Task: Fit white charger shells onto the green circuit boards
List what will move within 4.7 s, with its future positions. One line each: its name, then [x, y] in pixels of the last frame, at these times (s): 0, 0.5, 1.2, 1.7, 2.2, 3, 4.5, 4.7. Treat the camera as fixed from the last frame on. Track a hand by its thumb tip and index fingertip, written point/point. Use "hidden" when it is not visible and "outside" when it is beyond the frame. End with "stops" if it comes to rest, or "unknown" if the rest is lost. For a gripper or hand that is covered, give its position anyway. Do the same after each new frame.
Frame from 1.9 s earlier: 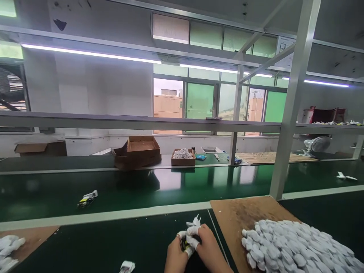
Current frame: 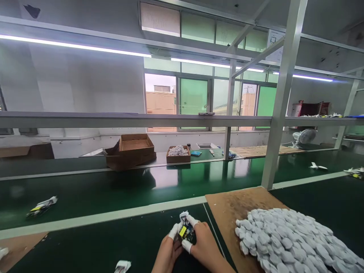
circuit board with white plug: [185, 231] [184, 233] [184, 233] [183, 234] [183, 234] [180, 237] [124, 208] [124, 208]
circuit board with white plug: [122, 267] [122, 267] [122, 267] [122, 267] [122, 267] [122, 267] [142, 257] [174, 251]
left hand: [180, 226]/[182, 224] [180, 227]/[182, 223] [180, 228]/[181, 223] [180, 233]/[183, 226] [179, 229]/[180, 227] [179, 234]/[178, 231] unknown
right hand: [189, 242]/[186, 221] [187, 244]/[186, 225] [187, 243]/[186, 224] [188, 245]/[185, 222] [186, 244]/[183, 222] [185, 247]/[181, 223] [158, 256]/[152, 249] [185, 233]/[177, 230]

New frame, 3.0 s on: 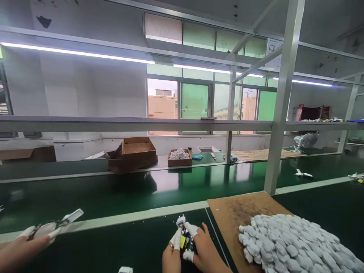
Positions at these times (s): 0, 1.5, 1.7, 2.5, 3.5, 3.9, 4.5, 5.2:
circuit board with white plug: [185, 240] [94, 206] stops
circuit board with white plug: [126, 270] [145, 261] [177, 255] [189, 238] [185, 239] [184, 238] [185, 244] [188, 242]
small white shell piece: hidden hidden hidden [228, 217] [197, 225] [191, 237] [188, 237] [188, 239]
right hand: [188, 252]/[184, 228] [161, 261]/[155, 253] [188, 238]/[180, 234] [227, 217]/[226, 218] [194, 228]/[194, 220] [191, 240]/[187, 232] [187, 240]/[183, 231] [186, 260]/[183, 232]

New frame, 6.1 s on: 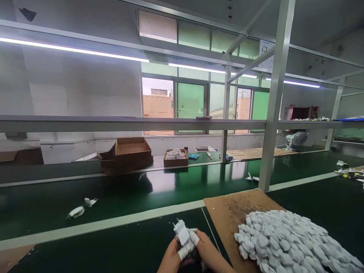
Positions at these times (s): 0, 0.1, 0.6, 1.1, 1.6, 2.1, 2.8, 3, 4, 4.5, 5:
left hand: [193, 245]/[189, 235] [191, 243]/[189, 235] [186, 235]/[185, 234] [194, 245]/[187, 235] [190, 241]/[188, 235] [184, 235]/[186, 231] [186, 233]/[187, 231] [184, 239]/[181, 236] [190, 245]/[179, 226] [189, 248]/[186, 234] [187, 244]/[182, 235]
right hand: [189, 232]/[184, 239] [190, 230]/[185, 239] [184, 244]/[182, 240] [188, 230]/[183, 240] [186, 235]/[181, 236] [186, 240]/[182, 234] [191, 231]/[185, 232] [191, 231]/[189, 239] [196, 236]/[191, 236] [199, 243]/[192, 242] [203, 247]/[192, 240]

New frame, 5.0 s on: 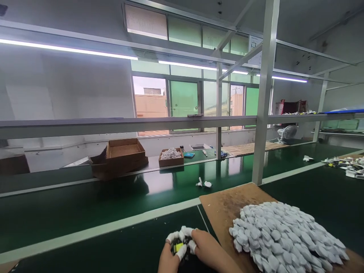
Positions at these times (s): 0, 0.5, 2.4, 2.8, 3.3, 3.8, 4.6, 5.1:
circuit board with white plug: [181, 246] [180, 246] hidden hidden hidden [181, 238] [184, 241] [185, 249]
right hand: [198, 246]/[187, 240] [188, 240]/[186, 237] unknown

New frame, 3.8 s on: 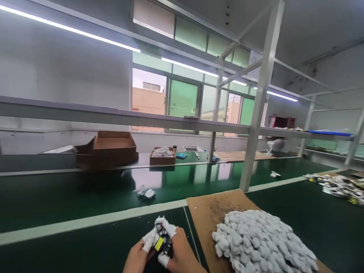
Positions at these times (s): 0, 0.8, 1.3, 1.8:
circuit board with white plug: [162, 241] [164, 245] [164, 253] [165, 247]
left hand: [154, 240]/[154, 240] [158, 245]/[164, 239] [157, 264]/[163, 255] [156, 252]/[162, 248]
right hand: [160, 261]/[158, 229] [164, 264]/[160, 230] outside/[159, 238] [171, 263]/[166, 231]

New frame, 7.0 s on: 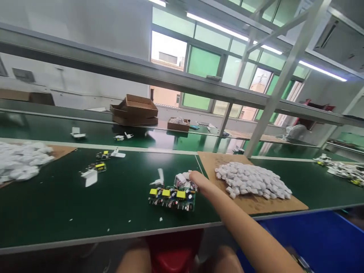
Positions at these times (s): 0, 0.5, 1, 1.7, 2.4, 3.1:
panel of green circuit boards with white plugs: [172, 198] [175, 196] [173, 195] [179, 204] [174, 204] [164, 202]
right hand: [182, 171]/[184, 183] [196, 189]/[195, 181] [191, 203]/[193, 197] [192, 205]/[193, 192] [189, 204]/[193, 197] [178, 189]/[174, 187]

